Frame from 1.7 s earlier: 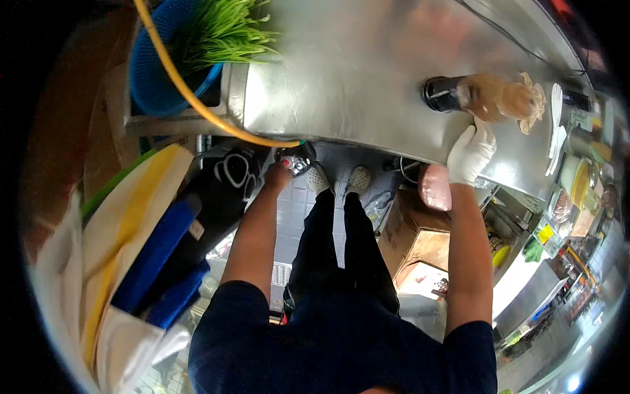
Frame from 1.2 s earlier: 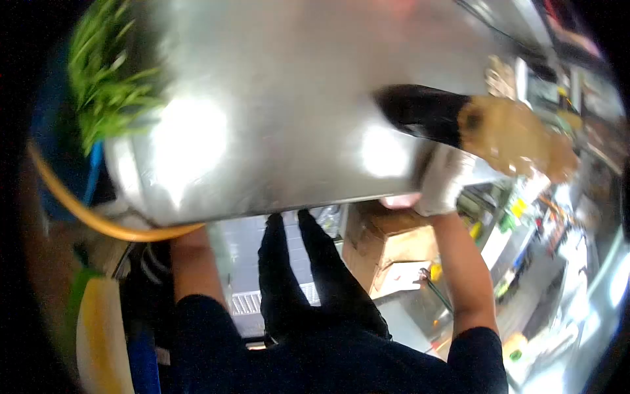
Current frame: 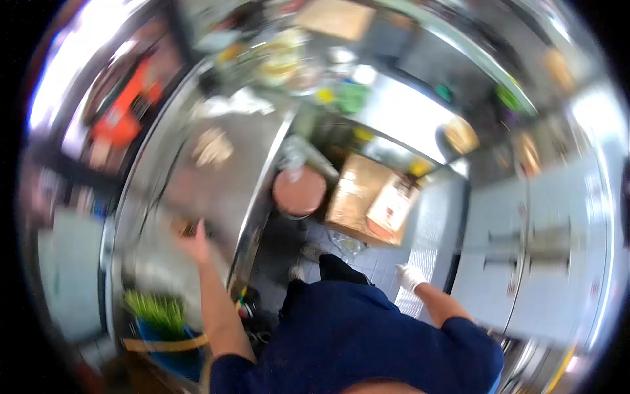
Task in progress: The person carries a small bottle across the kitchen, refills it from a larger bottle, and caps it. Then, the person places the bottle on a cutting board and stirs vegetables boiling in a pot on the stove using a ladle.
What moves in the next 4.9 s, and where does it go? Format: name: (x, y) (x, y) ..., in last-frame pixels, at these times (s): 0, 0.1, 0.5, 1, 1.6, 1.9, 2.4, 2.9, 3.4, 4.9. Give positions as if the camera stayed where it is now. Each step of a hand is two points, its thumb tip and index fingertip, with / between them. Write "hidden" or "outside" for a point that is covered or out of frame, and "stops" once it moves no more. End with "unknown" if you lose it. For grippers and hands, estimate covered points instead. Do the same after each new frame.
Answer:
small clear squeeze bottle: (193, 230) (193, 230) (277, 247) (452, 294) (503, 260) (518, 232) (522, 182) (513, 134) (491, 81) outside
small translucent nozzle cap: (179, 227) (179, 227) (282, 247) (470, 298) (516, 263) (530, 231) (534, 178) (523, 128) (499, 75) outside
left hand: (200, 221)/(176, 218) (199, 221)/(176, 220) (292, 252)/(271, 234) (452, 308)/(462, 289) (505, 270)/(509, 257) (522, 238)/(524, 226) (527, 187)/(527, 175) (518, 136)/(515, 126) (496, 83)/(492, 74) outside
right hand: (399, 274)/(396, 267) (413, 290)/(413, 285) (409, 316)/(410, 315) (417, 357)/(413, 359) (441, 341)/(437, 343) (441, 335)/(439, 337) (499, 264)/(496, 266) (516, 149)/(514, 149) (501, 152)/(501, 155) (430, 23)/(433, 27)

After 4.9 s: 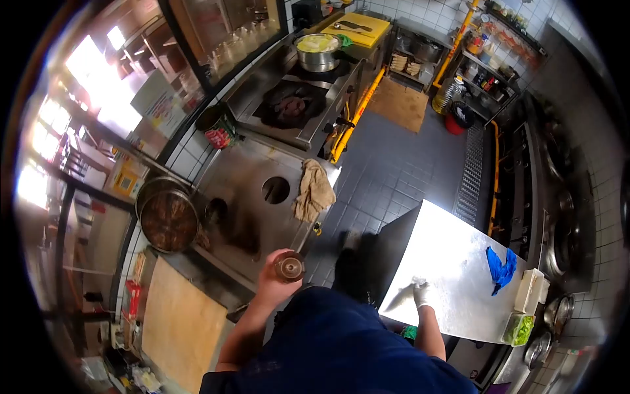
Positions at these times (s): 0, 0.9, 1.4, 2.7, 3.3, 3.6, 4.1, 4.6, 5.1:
small clear squeeze bottle: (288, 268) (393, 97) (418, 53) (440, 28) (443, 30) stops
small translucent nozzle cap: (290, 267) (405, 76) (425, 39) (444, 20) stops
left hand: (302, 274)/(288, 253) (404, 95)/(395, 82) (425, 53)/(421, 44) (445, 28)/(441, 24) (447, 30)/(444, 26) (449, 29)/(444, 24) (451, 44)/(449, 39) stops
right hand: (415, 282)/(420, 286) (444, 125)/(443, 125) (453, 97)/(457, 97) (478, 109)/(480, 115) (462, 86)/(460, 91) (466, 85)/(467, 90) (491, 92)/(491, 97) (491, 83)/(491, 88) (487, 85)/(488, 87)

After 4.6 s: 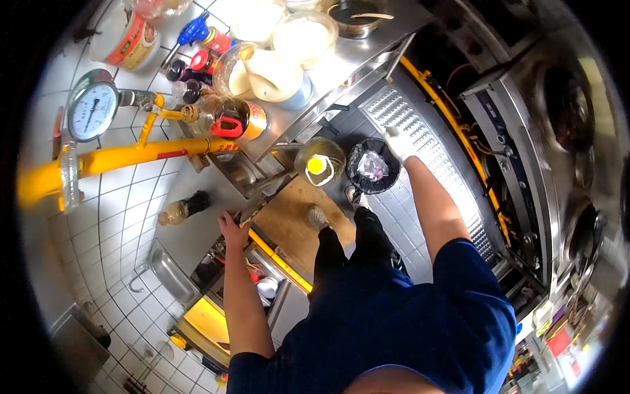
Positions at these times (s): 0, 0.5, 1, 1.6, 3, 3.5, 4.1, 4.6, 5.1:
large sauce bottle with red handle and yellow label: (347, 88) (350, 93) (353, 98) (381, 172) (223, 245) (237, 214) (234, 216) (221, 221) (196, 218)
left hand: (249, 223)/(223, 211) (250, 226)/(222, 210) (250, 226)/(222, 210) (249, 227)/(222, 209) (168, 223)/(154, 214) (165, 219)/(160, 211) (165, 218)/(159, 208) (167, 218)/(162, 211) (171, 217)/(162, 211)
right hand: (382, 132)/(387, 127) (348, 78)/(353, 76) (351, 72)/(356, 74) (375, 169)/(378, 172) (211, 253)/(223, 246) (229, 227)/(244, 220) (225, 227)/(239, 224) (212, 229)/(226, 228) (192, 228)/(198, 226)

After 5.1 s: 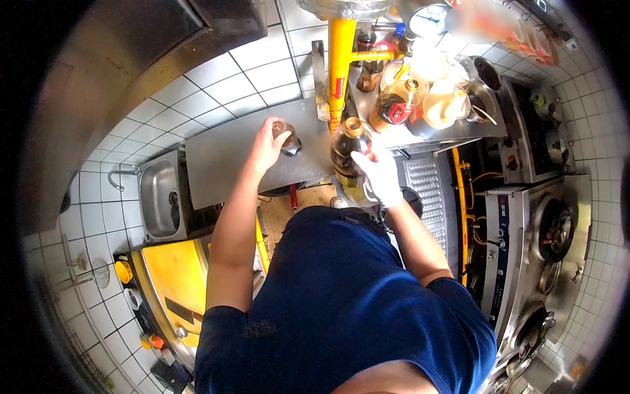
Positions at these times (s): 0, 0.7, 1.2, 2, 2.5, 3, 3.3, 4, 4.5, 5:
small clear squeeze bottle: (286, 139) (264, 151) (259, 153) (259, 152) (262, 153) (262, 153) (262, 150) (264, 158) (259, 166) (256, 168)
small translucent nozzle cap: (279, 127) (252, 143) (251, 146) (224, 144) (230, 158) (235, 168) stops
large sauce bottle with red handle and yellow label: (351, 151) (303, 136) (303, 135) (303, 135) (303, 135) (297, 137) (301, 146) (322, 162) (321, 165) (316, 167)
left hand: (286, 133)/(278, 120) (261, 148)/(252, 136) (259, 154)/(256, 137) (234, 140)/(223, 138) (241, 171)/(236, 159) (272, 161)/(239, 142) (273, 152)/(250, 140) (270, 166)/(256, 140) (270, 171)/(260, 143) (268, 173)/(258, 145)
right hand: (353, 156)/(359, 159) (305, 147)/(314, 141) (252, 169)/(268, 132) (249, 162)/(265, 130) (306, 155)/(321, 137) (300, 143)/(303, 145) (303, 136)/(306, 142) (296, 162)/(317, 155) (286, 167)/(320, 162) (285, 170)/(313, 164)

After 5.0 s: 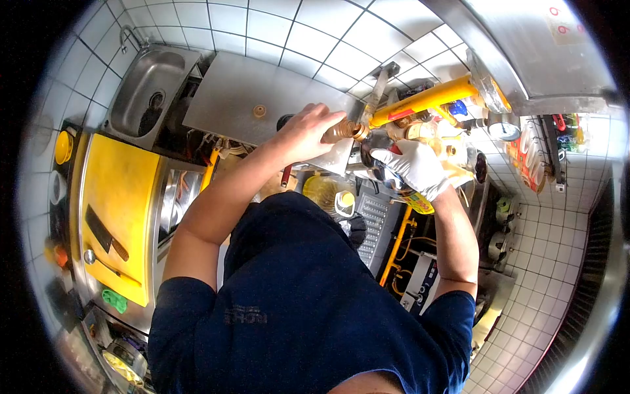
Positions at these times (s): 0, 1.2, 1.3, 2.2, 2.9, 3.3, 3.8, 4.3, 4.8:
small clear squeeze bottle: (317, 129) (322, 131) (322, 131) (323, 132) (324, 134) (324, 136) (325, 135) (326, 125) (309, 112)
large sauce bottle with red handle and yellow label: (396, 169) (400, 171) (400, 171) (401, 171) (402, 172) (402, 173) (399, 171) (383, 161) (363, 129)
left hand: (329, 142)/(343, 114) (334, 145)/(347, 116) (334, 144)/(347, 116) (337, 145)/(348, 116) (336, 147)/(347, 119) (336, 148)/(348, 121) (338, 147)/(348, 120) (335, 138)/(333, 110) (321, 123)/(313, 99)
right hand: (376, 155)/(393, 165) (378, 157)/(402, 161) (378, 156)/(402, 163) (379, 156)/(403, 163) (379, 157)/(404, 161) (380, 159)/(404, 163) (381, 156)/(398, 167) (383, 150)/(388, 159) (373, 133)/(370, 133)

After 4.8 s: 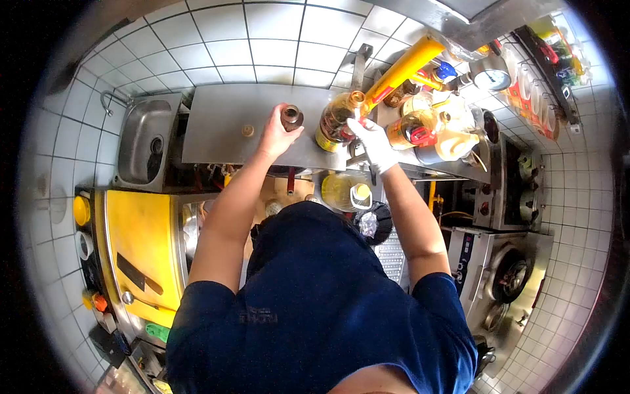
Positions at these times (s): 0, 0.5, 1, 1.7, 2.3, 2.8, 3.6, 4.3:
small translucent nozzle cap: (248, 131) (248, 131) hidden hidden (293, 108) (286, 110) (294, 111) (296, 113)
large sauce bottle with red handle and yellow label: (340, 121) (332, 109) (337, 119) (380, 181) (427, 221) (436, 186) hidden hidden
left hand: (301, 127)/(287, 107) (302, 131)/(281, 98) (252, 140)/(256, 127) (302, 119)/(299, 104) (299, 114)/(292, 101) (288, 116)/(288, 100) (294, 118)/(291, 102) (296, 118)/(293, 104)
right hand: (349, 122)/(349, 123) (339, 109)/(337, 114) (340, 121)/(339, 129) (384, 185)/(379, 185) (430, 210)/(424, 218) (440, 173)/(435, 178) (429, 166)/(427, 166) (429, 168)/(427, 168)

